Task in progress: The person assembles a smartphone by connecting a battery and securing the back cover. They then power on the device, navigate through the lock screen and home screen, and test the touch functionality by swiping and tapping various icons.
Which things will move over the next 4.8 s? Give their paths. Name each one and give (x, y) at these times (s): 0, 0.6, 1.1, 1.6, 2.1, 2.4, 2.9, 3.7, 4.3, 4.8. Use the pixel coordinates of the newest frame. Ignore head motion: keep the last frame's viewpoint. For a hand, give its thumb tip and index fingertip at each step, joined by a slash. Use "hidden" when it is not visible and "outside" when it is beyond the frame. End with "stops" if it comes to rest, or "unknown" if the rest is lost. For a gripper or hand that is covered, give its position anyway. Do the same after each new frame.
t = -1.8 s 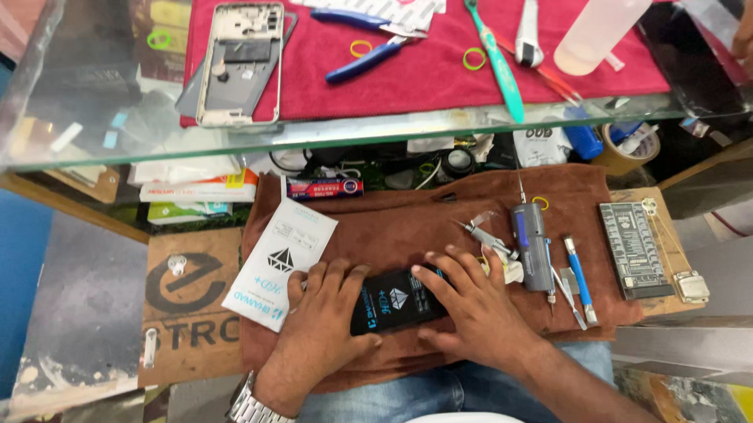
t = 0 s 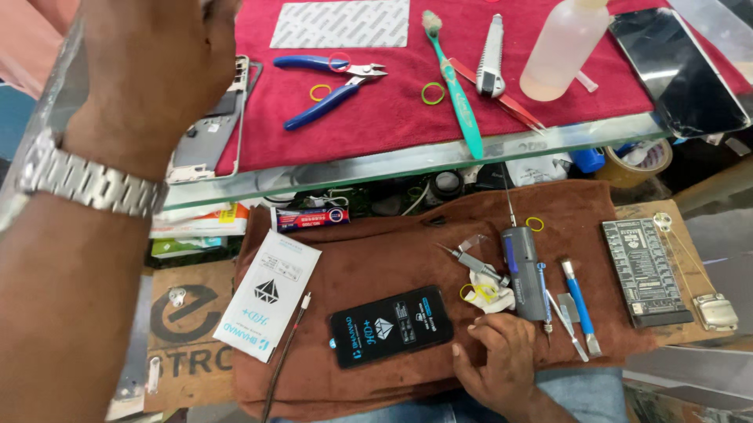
white Mobiguard paper sleeve: (341, 24) (341, 279) (244, 263) (274, 272) stops
black-edged glass screen protector: hidden (374, 335) (459, 394) outside (394, 386) (399, 371) (400, 390) (380, 250) (334, 282) (261, 293)
black backing sheet with helmet logo: hidden (385, 341) (459, 394) outside (394, 386) (399, 371) (397, 390) (299, 210) hidden hidden
clear film with blue HD+ print: (389, 325) (389, 325) (389, 325) (389, 325) (389, 325) (389, 325) (389, 325) (389, 325) (389, 325) (393, 310)
left hand: (225, 16)/outside (298, 293)/(265, 286) (251, 265)/(183, 245) (337, 320)/(343, 312) (333, 342)/(351, 352) (331, 344)/(350, 354) (380, 350)/(401, 360) (240, 211)/(228, 202) (295, 340)/(242, 274) (272, 336)/(195, 285)
right hand: (456, 345)/(475, 328) (456, 363)/(482, 332) (541, 380)/(541, 358) outside/(446, 407) outside/(426, 345) outside/(435, 331) outside/(414, 345) (387, 295)/(399, 226) (359, 311)/(366, 253) (324, 330)/(337, 331)

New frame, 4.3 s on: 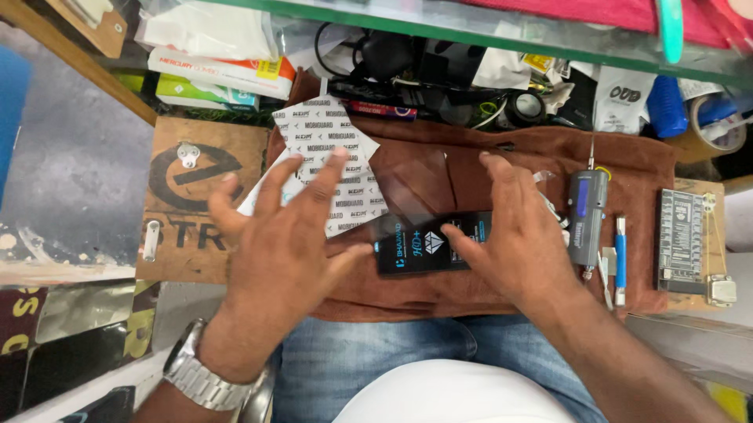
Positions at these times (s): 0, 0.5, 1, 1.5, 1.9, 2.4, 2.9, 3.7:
black-edged glass screen protector: (421, 194) (347, 183) (391, 224) (452, 253) (454, 247) (451, 250) (450, 248) (441, 248)
clear film with blue HD+ print: (433, 242) (443, 242) (422, 245) (486, 252) (561, 293) outside (655, 245) (655, 245)
left hand: (368, 251)/(336, 150) (345, 240)/(264, 149) (375, 276)/(329, 187) (420, 295)/(411, 221) (427, 290)/(412, 222) (430, 289)/(406, 227) (428, 290)/(413, 224) (385, 289)/(379, 227)
right hand: (445, 234)/(476, 168) (384, 247)/(398, 251) (432, 248)/(437, 243) (547, 270)/(554, 269) (631, 337)/(640, 333) outside (515, 290)/(532, 237) (489, 274)/(503, 222)

